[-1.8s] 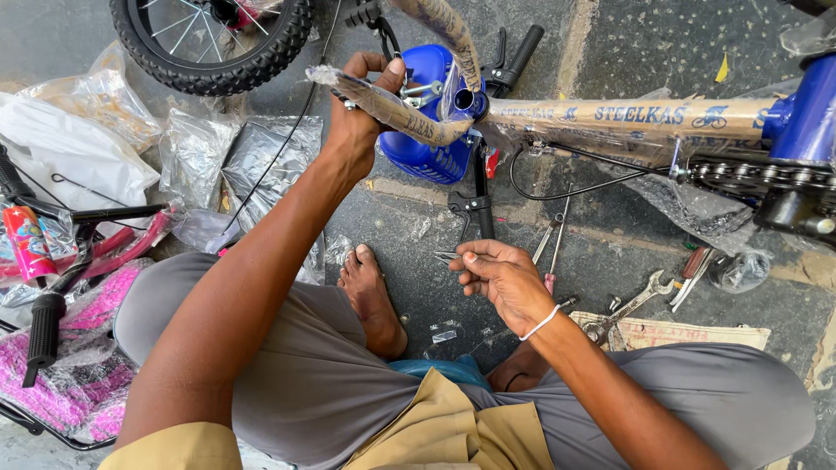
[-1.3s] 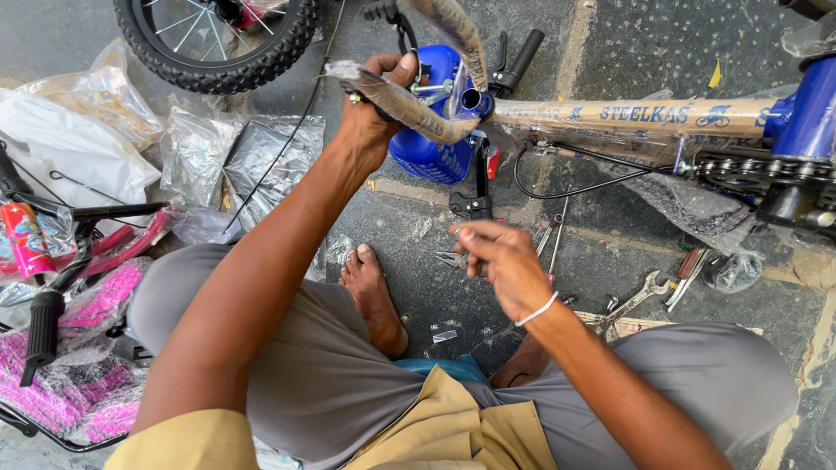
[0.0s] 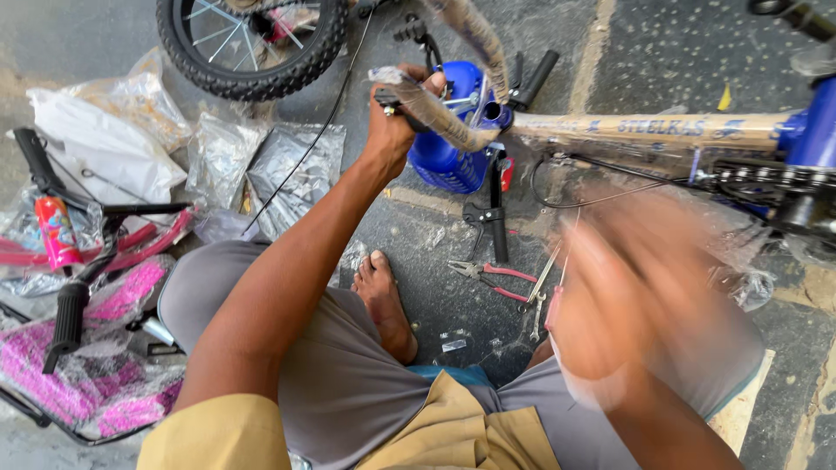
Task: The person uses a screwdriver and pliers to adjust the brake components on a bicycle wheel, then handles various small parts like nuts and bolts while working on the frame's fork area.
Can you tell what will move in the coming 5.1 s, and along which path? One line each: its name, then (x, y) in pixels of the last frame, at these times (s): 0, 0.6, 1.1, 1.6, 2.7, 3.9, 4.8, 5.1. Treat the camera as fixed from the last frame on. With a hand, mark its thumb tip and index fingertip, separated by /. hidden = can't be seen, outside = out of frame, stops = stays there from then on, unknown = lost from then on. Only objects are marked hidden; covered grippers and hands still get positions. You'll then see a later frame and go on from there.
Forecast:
black brake caliper: (423, 81) (436, 85) (425, 81) (430, 72) (433, 100) (475, 246) stops
pink-handled pliers: (491, 275) (491, 275) (491, 275) (491, 275) (491, 275) (491, 275) (512, 286) (467, 223)
left hand: (440, 80)/(436, 82) (445, 79)/(435, 80) (438, 78)/(434, 83) (443, 73)/(438, 82) (441, 101)/(447, 83) (430, 231)/(434, 217) (459, 116)/(463, 108) (458, 115)/(458, 100)
right hand: (508, 234)/(486, 197) (503, 293)/(492, 245) (492, 153)/(476, 104) (476, 159)/(480, 99) (539, 181)/(523, 176) (489, 295)/(494, 268) (508, 301)/(510, 295) (464, 277)/(459, 260)

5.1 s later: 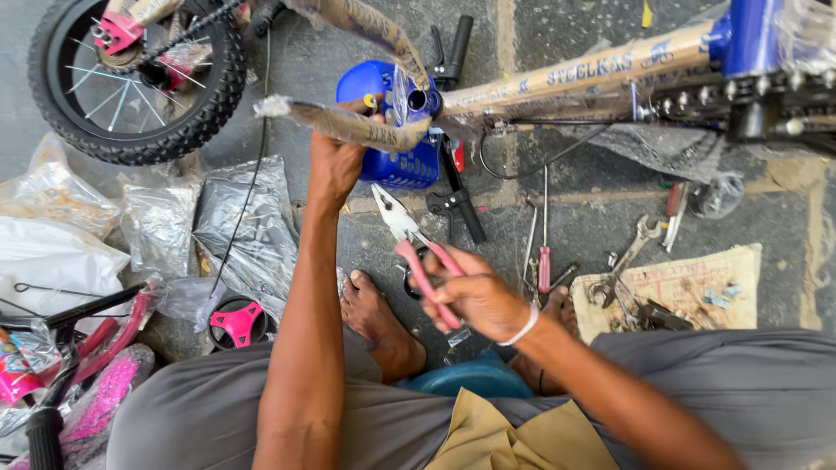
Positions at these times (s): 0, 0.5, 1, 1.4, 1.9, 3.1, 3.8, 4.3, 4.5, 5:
black brake caliper: (409, 282) (409, 282) (409, 282) (409, 282) (409, 282) (436, 274) (208, 146) (327, 108) (333, 97) (344, 95)
pink-handled pliers: (418, 251) (398, 168) (399, 163) (399, 171) (396, 179) (543, 262) stops
small silver nut: hidden hidden hidden hidden hidden hidden hidden (466, 273) (462, 295) (447, 296)
left hand: (381, 117)/(377, 100) (385, 127)/(389, 101) (387, 125)/(388, 113) (384, 128)/(385, 115) (381, 135)/(382, 119) (417, 265)/(409, 261) (221, 112)/(225, 105) (336, 103)/(333, 89) (337, 105)/(342, 85) (360, 90)/(354, 87)
right hand: (443, 293)/(432, 274) (396, 205)/(378, 203) (394, 197)/(382, 205) (393, 198)/(380, 207) (387, 203)/(370, 185) (465, 290)/(447, 275) (459, 290)/(449, 275) (478, 274)/(463, 272) (475, 291)/(458, 290) (457, 296)/(442, 291)

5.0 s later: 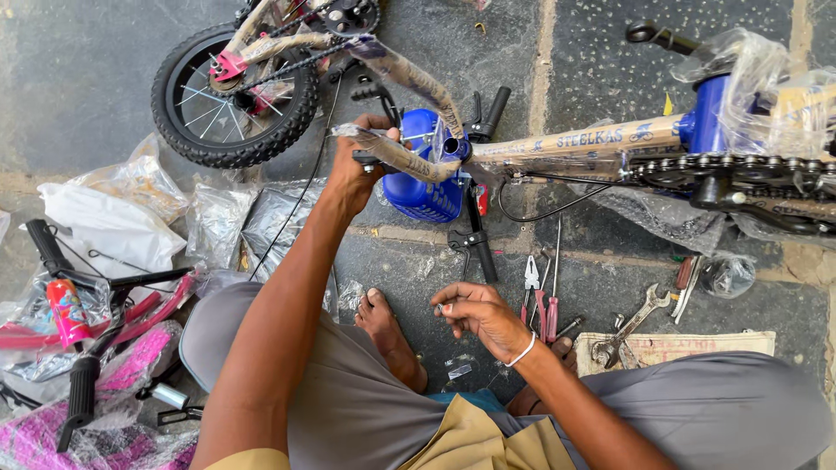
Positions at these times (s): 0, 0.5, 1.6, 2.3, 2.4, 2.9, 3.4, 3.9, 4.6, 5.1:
small silver nut: (440, 308) (473, 277) (466, 243) (459, 142) (454, 141) (438, 141) stops
left hand: (397, 131)/(394, 129) (393, 133)/(393, 129) (388, 134)/(391, 130) (415, 134)/(410, 127) (415, 132)/(412, 126) (407, 136)/(407, 133) (395, 141)/(399, 135) (398, 138)/(399, 137) (401, 141)/(400, 141) (401, 132)/(405, 133)
right hand: (449, 309)/(437, 304) (478, 273)/(471, 268) (472, 246)/(467, 239) (463, 157)/(465, 142) (457, 152)/(460, 137) (443, 150)/(440, 131) (438, 148)/(435, 140) stops

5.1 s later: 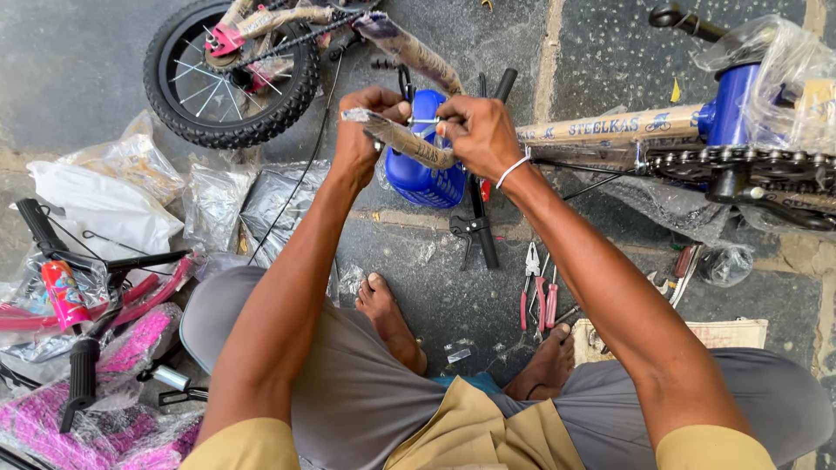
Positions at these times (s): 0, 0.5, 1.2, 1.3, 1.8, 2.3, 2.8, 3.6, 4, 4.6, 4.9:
black brake caliper: (400, 104) (388, 111) (390, 121) (390, 126) (392, 112) (394, 110) (399, 111) (388, 120) (386, 124) (389, 118) (390, 110)
small silver nut: (440, 121) (428, 123) (428, 126) (425, 129) (429, 125) hidden hidden hidden hidden hidden hidden
left hand: (404, 113)/(407, 115) (396, 122)/(401, 132) (401, 120)/(405, 137) (402, 129)/(404, 138) (398, 127)/(403, 131) (414, 116)/(409, 135) (415, 115)/(413, 135) (398, 120)/(395, 144) (394, 122)/(396, 144) (398, 114)/(397, 135) (395, 111)/(395, 132)
right hand: (442, 126)/(437, 117) (431, 129)/(436, 121) (429, 132)/(428, 123) (428, 134)/(426, 123) (431, 130)/(431, 121) (467, 126)/(465, 109) (426, 160)/(430, 145) (414, 150)/(418, 136) (416, 153)/(419, 136) (417, 141)/(422, 125) (421, 140)/(430, 115)

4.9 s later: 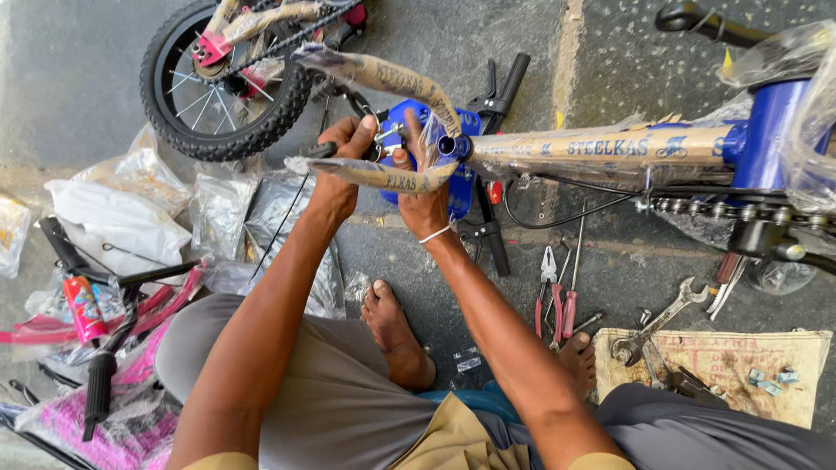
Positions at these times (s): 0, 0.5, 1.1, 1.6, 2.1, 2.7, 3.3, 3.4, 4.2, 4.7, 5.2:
black brake caliper: (362, 120) (356, 136) (362, 140) (359, 130) (358, 131) (379, 112) (376, 110) (379, 106) (378, 106) (373, 108) (370, 109)
left hand: (367, 121)/(372, 142) (367, 134)/(370, 157) (367, 135)/(371, 152) (367, 127)/(373, 142) (367, 121)/(376, 139) (372, 102)/(386, 127) stops
right hand: (396, 153)/(409, 120) (390, 143)/(385, 135) (392, 142)/(383, 137) (394, 135)/(388, 122) (390, 126)/(386, 110) (409, 109)/(416, 81) (416, 103)/(421, 81) (419, 103)/(424, 81) (421, 98)/(424, 86) (444, 107)/(441, 100) (401, 119)/(411, 103)

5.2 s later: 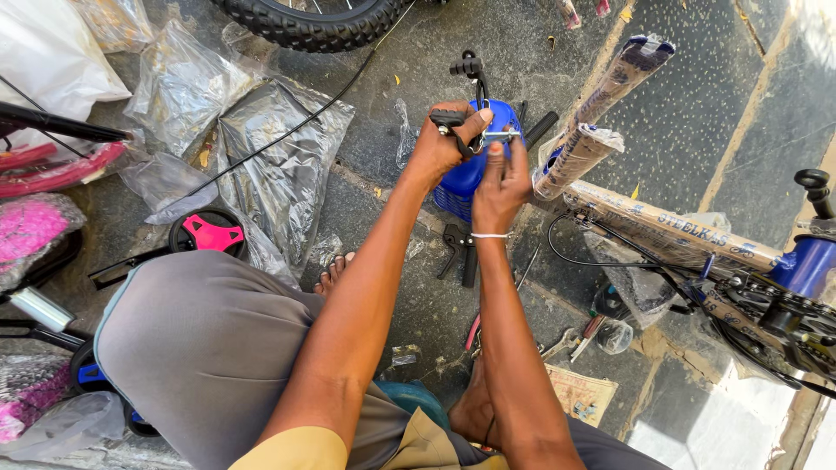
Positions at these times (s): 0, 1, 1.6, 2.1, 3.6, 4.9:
black brake caliper: (473, 110) (471, 117) (492, 106) (494, 102) (470, 111) (471, 111)
left hand: (491, 112)/(476, 137) (488, 115)/(470, 138) (504, 110)/(471, 125) (520, 121)/(482, 131) (494, 119)/(472, 129) (491, 115)/(478, 131)
right hand: (502, 139)/(506, 130) (500, 138)/(491, 140) (484, 146)/(480, 145) (479, 162)/(475, 163) (528, 137)/(525, 123) (486, 138)/(487, 124)

